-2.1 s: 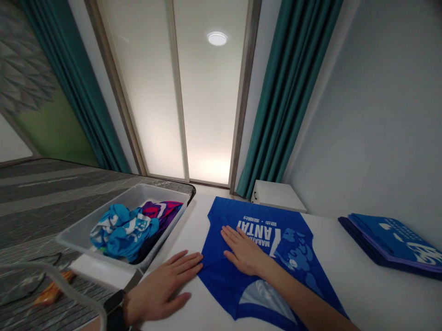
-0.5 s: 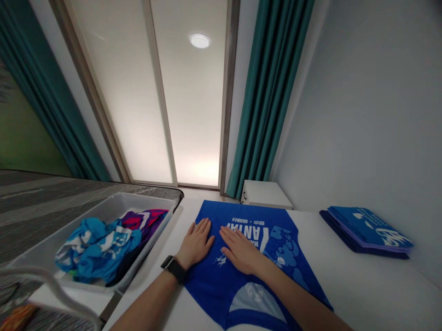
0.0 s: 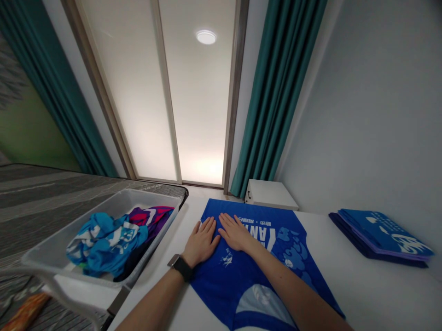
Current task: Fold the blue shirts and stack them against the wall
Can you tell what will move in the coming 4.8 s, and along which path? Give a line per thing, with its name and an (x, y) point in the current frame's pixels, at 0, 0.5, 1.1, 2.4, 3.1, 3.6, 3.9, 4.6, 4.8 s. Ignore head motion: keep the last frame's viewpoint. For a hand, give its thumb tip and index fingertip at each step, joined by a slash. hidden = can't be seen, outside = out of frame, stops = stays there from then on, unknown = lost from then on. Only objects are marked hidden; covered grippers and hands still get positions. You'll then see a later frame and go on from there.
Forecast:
blue sleeveless marathon shirt: (253, 231) (253, 231) (260, 231) (263, 245) (255, 241) (255, 241) (256, 248) stops
left hand: (219, 236)/(218, 222) (219, 236)/(218, 222) (244, 274)/(249, 245) (239, 314)/(244, 272) (235, 237)/(235, 221) (227, 232)/(225, 218) (225, 240)/(223, 224) stops
right hand: (219, 229)/(219, 217) (241, 256)/(237, 236) unknown

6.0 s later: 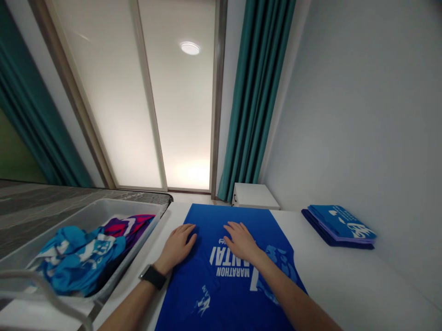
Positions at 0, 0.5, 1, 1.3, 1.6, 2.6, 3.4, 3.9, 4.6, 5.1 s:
left hand: (195, 234)/(196, 226) (187, 228)/(191, 224) (192, 205)/(195, 204) (195, 203)/(194, 206) (194, 202)/(195, 205) (195, 220)/(195, 224) stops
right hand: (225, 237)/(224, 226) (201, 242)/(196, 236) (205, 239)/(197, 234) (204, 239)/(197, 234) (205, 239)/(197, 234) (205, 239)/(198, 236) (221, 220)/(215, 219) (265, 208)/(260, 206) (266, 207)/(263, 208) (268, 228)/(267, 231)

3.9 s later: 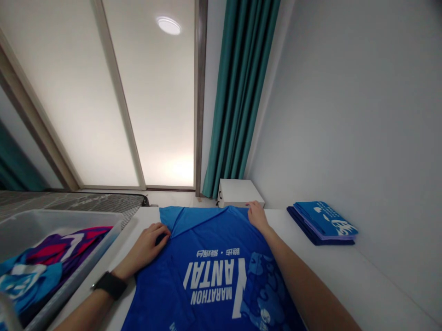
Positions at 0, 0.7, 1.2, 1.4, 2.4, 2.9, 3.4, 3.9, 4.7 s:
left hand: (169, 236)/(170, 238) (168, 234)/(169, 238) (168, 235)/(169, 239) (164, 232)/(166, 234) (164, 210)/(165, 209) (165, 212)/(165, 207) (163, 210)/(163, 211) (171, 177)/(171, 176) (163, 196)/(162, 199)
right hand: (250, 209)/(245, 206) (251, 207)/(248, 209) (254, 233)/(252, 237) (254, 238)/(252, 241) (254, 237)/(251, 241) (248, 211)/(247, 210) (242, 203)/(241, 203) (249, 179)/(248, 179) (259, 199)/(257, 201)

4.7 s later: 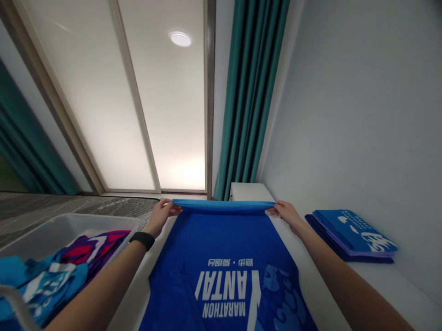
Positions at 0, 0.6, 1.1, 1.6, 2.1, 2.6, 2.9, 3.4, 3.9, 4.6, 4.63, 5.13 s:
left hand: (175, 202)/(174, 204) (178, 219)/(174, 230) (174, 224)/(174, 226) (175, 237)/(176, 234) (176, 239)/(177, 236) (172, 241)/(176, 238) (173, 237)/(173, 239) (169, 236)/(167, 241) (171, 239)/(172, 237) (169, 242)/(170, 245) (170, 242)/(170, 245) (170, 221)/(172, 221)
right hand: (273, 206)/(270, 208) (272, 227)/(273, 232) (275, 233)/(270, 232) (271, 239)/(271, 239) (274, 237)/(271, 238) (275, 236)/(273, 238) (276, 238)/(273, 239) (281, 244)/(278, 243) (279, 235)/(282, 241) (278, 237)/(281, 243) (278, 237)/(281, 243) (278, 226)/(277, 225)

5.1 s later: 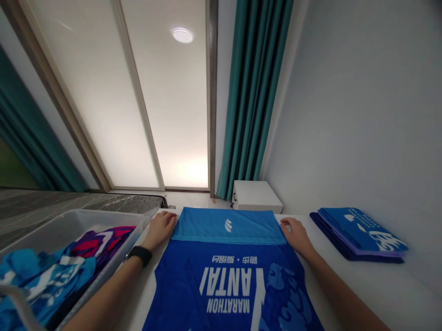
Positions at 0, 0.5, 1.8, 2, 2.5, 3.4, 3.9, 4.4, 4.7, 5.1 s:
left hand: (174, 217)/(176, 218) (187, 207)/(186, 211) (184, 209)/(185, 207) (183, 214)/(183, 214) (175, 234)/(177, 235) (172, 240)/(174, 243) (172, 230)/(173, 232) (180, 209)/(181, 213) (185, 208)/(183, 214) (184, 209)/(183, 209)
right hand: (282, 224)/(281, 223) (268, 214)/(270, 215) (278, 213)/(274, 210) (279, 217)/(276, 216) (281, 236)/(278, 235) (288, 240)/(282, 241) (289, 238)/(284, 238) (286, 239)/(283, 239) stops

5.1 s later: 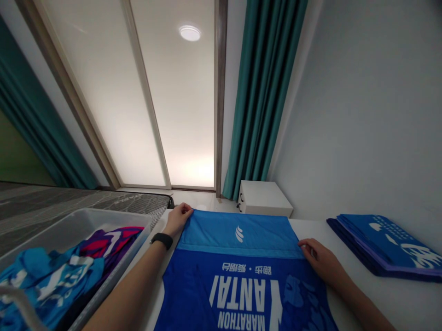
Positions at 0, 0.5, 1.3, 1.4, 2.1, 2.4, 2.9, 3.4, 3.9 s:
right hand: (302, 248)/(298, 247) (303, 246)/(298, 244) (176, 251)/(181, 244) (177, 250)/(181, 244) (186, 238)/(185, 235) (176, 256)/(180, 236) (171, 265)/(174, 241) (173, 265)/(176, 241) (212, 243)/(208, 230)

